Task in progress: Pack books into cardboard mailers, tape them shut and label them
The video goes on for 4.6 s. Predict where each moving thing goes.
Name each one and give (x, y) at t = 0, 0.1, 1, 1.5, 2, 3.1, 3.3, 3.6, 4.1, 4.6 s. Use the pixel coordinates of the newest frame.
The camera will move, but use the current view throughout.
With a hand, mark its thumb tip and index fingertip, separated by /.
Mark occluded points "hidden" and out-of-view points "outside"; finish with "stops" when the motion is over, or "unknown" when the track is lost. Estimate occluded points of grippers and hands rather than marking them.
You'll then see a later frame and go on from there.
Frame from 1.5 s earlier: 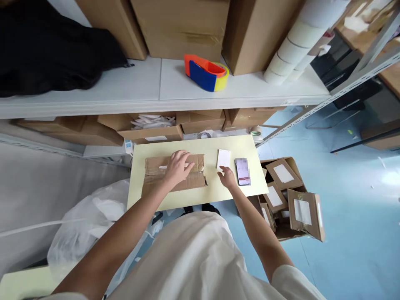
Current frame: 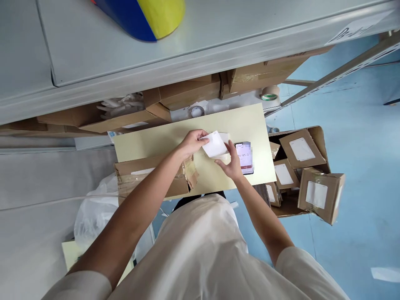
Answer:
white label sheet: (214, 144) (210, 141) (209, 147) (194, 133) (176, 185) (104, 271) (91, 269) (74, 272) (80, 263) (103, 238)
left hand: (208, 140)/(209, 138) (203, 134)/(204, 132) (216, 145)/(213, 151) (207, 126)/(206, 130) (166, 173)/(174, 165) (95, 287)/(114, 264) (102, 285)/(117, 266) (101, 290)/(115, 277) (107, 283)/(123, 269) (120, 251)/(131, 247)
right hand: (216, 159)/(220, 147) (218, 153)/(217, 149) (215, 149)/(214, 152) (219, 157)/(215, 156) (185, 186)/(195, 164) (119, 276)/(107, 272) (107, 289)/(105, 279) (102, 293)/(105, 284) (105, 287)/(117, 271) (125, 250)/(131, 243)

